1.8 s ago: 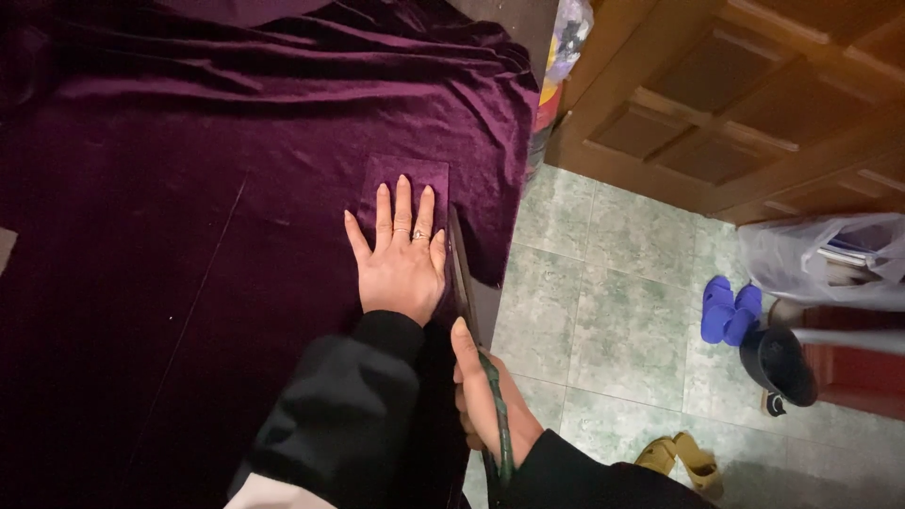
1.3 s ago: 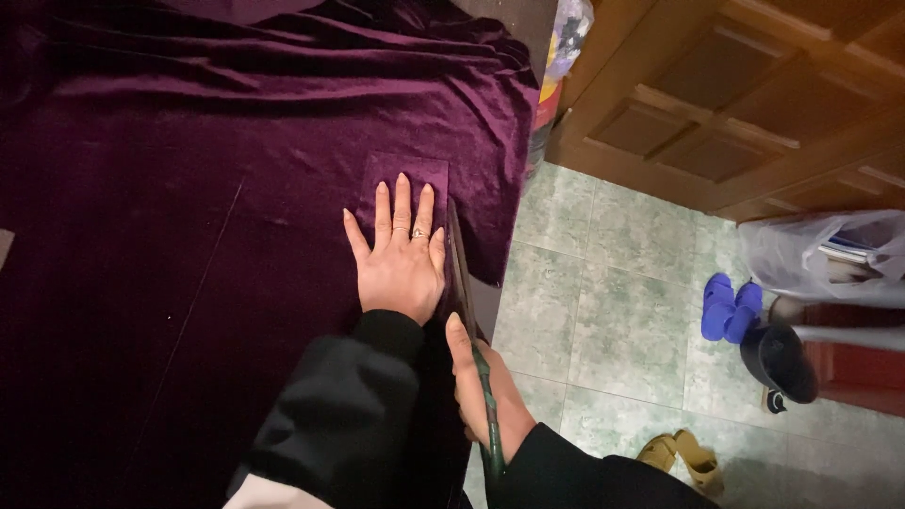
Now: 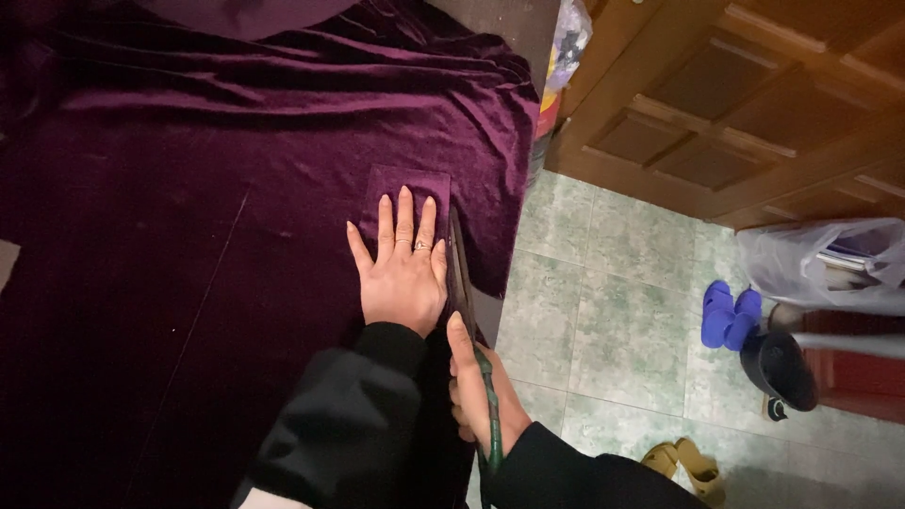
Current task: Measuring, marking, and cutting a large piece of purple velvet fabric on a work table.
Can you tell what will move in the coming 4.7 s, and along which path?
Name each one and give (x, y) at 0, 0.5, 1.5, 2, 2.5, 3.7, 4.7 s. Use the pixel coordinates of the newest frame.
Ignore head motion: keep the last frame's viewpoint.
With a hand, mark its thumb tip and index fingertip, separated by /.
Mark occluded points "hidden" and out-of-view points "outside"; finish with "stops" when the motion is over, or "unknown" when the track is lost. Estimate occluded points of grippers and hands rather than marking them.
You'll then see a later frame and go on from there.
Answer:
large tailor's scissors with green handles: (472, 328) (468, 318) (464, 302) (461, 301) (464, 304) (507, 284) (600, 153)
left hand: (442, 244)/(429, 199) (443, 245)/(430, 200) (439, 247)/(429, 199) (440, 247)/(430, 199) (441, 248)/(429, 199) (443, 243)/(431, 195) (459, 223)/(449, 168)
right hand: (457, 311)/(459, 368) (452, 298)/(458, 359) (450, 282)/(449, 343) (444, 286)/(424, 288) (450, 281)/(449, 343) (498, 266)/(501, 341) (660, 162)/(609, 158)

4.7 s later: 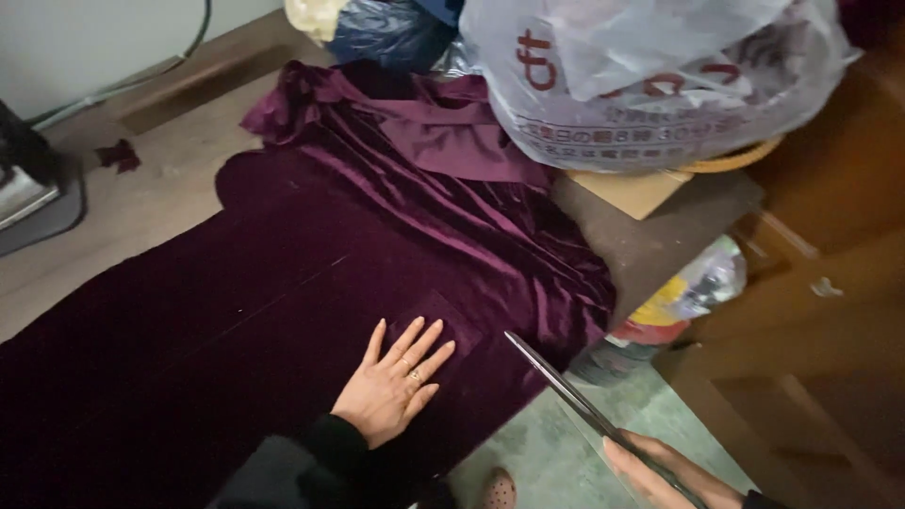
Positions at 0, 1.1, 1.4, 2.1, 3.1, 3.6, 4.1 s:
large tailor's scissors with green handles: (601, 424) (595, 413) (597, 426) (597, 433) (592, 428) (621, 464) (475, 433)
left hand: (437, 387)/(454, 343) (442, 378)/(443, 326) (444, 381)/(441, 328) (446, 381)/(442, 329) (455, 390)/(442, 330) (448, 383)/(441, 330) (442, 382)/(440, 331)
right hand: (646, 482)/(612, 435) (654, 457)/(611, 424) (611, 446)/(607, 481) (614, 436)/(606, 483) (610, 427)/(601, 478) (659, 458)/(637, 457) (470, 445)/(451, 432)

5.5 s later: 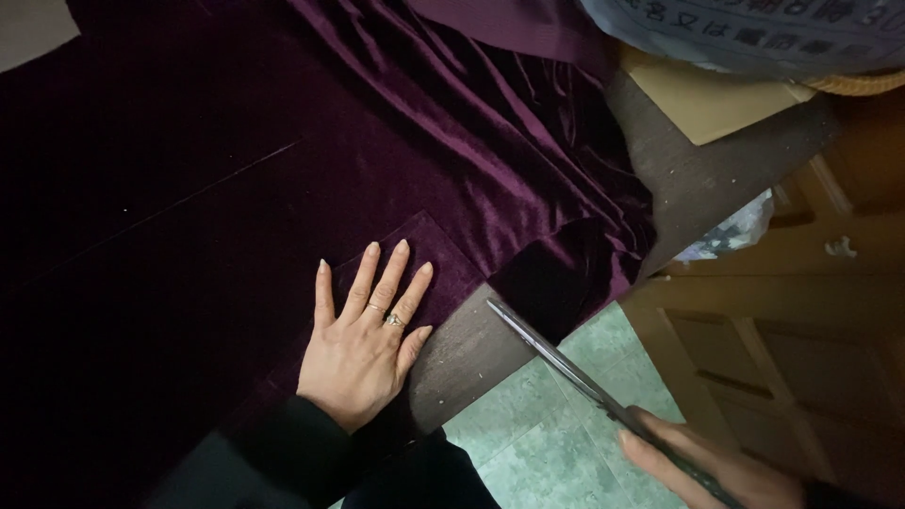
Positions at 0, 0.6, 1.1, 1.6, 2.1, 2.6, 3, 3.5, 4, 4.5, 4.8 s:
large tailor's scissors with green handles: (611, 406) (589, 384) (578, 369) (575, 366) (573, 366) (572, 366) (573, 365) (573, 365) (573, 367) (563, 363) (549, 350)
right hand: (583, 434)/(612, 474) (583, 414)/(613, 451) (577, 397)/(602, 423) (577, 395)/(597, 420) (574, 392)/(606, 425) (572, 394)/(602, 424) (570, 393)/(601, 419) (574, 393)/(602, 422) (574, 391)/(609, 426) (559, 395)/(605, 418) (543, 373)/(561, 409)

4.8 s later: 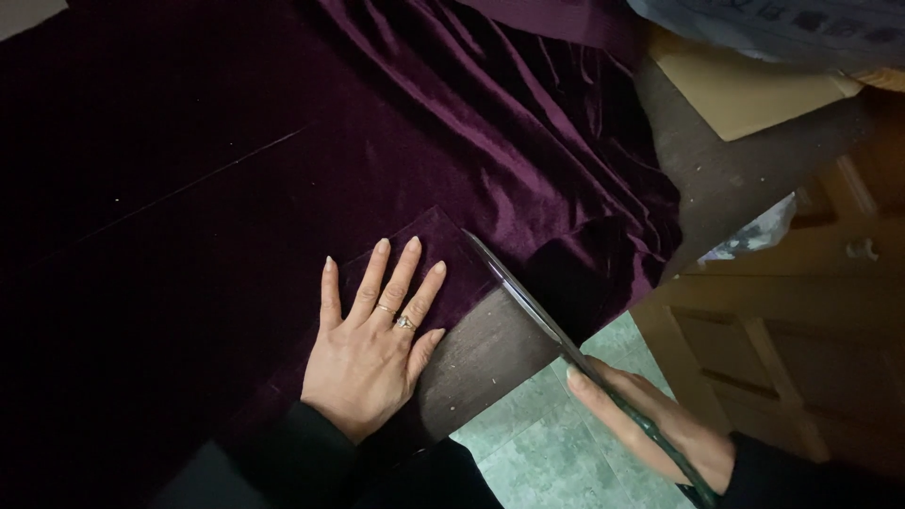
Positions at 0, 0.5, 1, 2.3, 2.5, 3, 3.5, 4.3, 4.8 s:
large tailor's scissors with green handles: (570, 351) (570, 350) (564, 340) (548, 323) (548, 322) (573, 315) (607, 269) (621, 220) (625, 206)
left hand: (446, 335)/(446, 263) (447, 334)/(447, 262) (448, 333)/(446, 262) (445, 333)/(442, 261) (445, 333)/(443, 262) (443, 332)/(441, 261) (451, 334)/(441, 257) (504, 298)/(478, 259) (508, 296)/(477, 259)
right hand: (564, 375)/(582, 412) (564, 375)/(606, 414) (555, 364)/(511, 355) (535, 335)/(505, 345) (534, 335)/(526, 344) (581, 333)/(605, 381) (626, 284)/(647, 333) (635, 228)/(664, 265) (636, 223)/(662, 251)

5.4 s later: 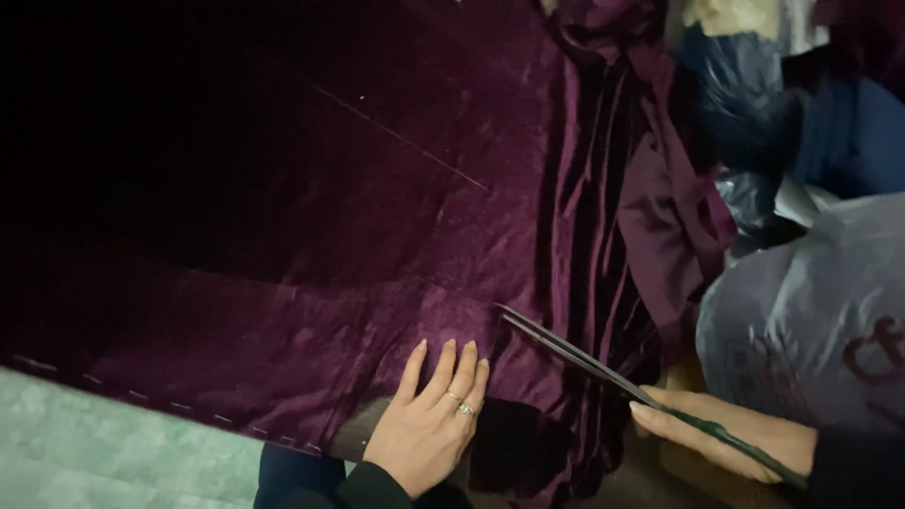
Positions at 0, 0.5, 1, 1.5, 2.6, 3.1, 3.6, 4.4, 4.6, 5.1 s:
large tailor's scissors with green handles: (629, 390) (635, 377) (641, 364) (646, 362) (644, 357) (643, 357) (646, 359) (630, 353) stops

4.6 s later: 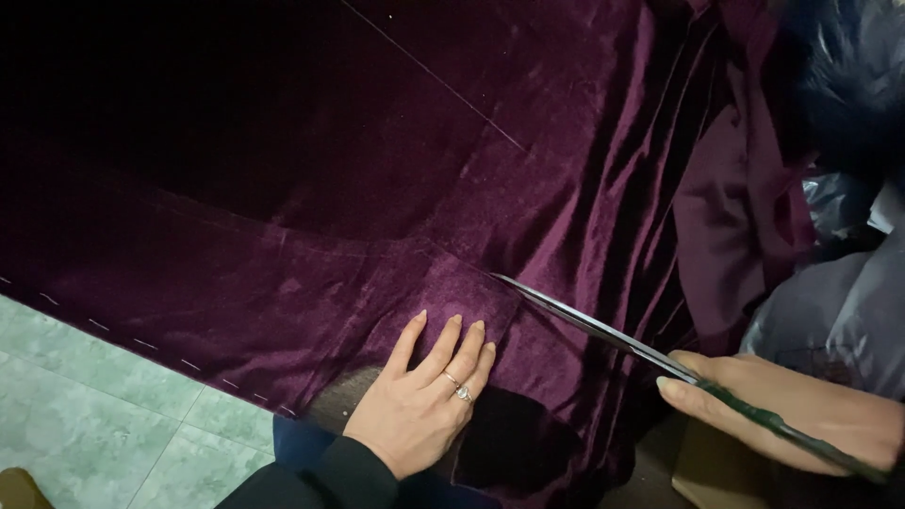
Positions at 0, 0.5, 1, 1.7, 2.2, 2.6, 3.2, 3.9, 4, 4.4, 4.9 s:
large tailor's scissors with green handles: (656, 361) (662, 367) (642, 358) (637, 356) (615, 358) (606, 354) (598, 352) (578, 344) (577, 344) (570, 342) (563, 338)
right hand: (658, 388)/(683, 417) (659, 390)/(674, 424) (641, 382)/(665, 415) (635, 377)/(670, 411) (612, 381)/(633, 408) (600, 376)/(619, 402) (591, 374)/(616, 401) (569, 367)/(584, 390) (569, 366)/(577, 388) (562, 364)/(586, 386) (556, 362)/(584, 382)

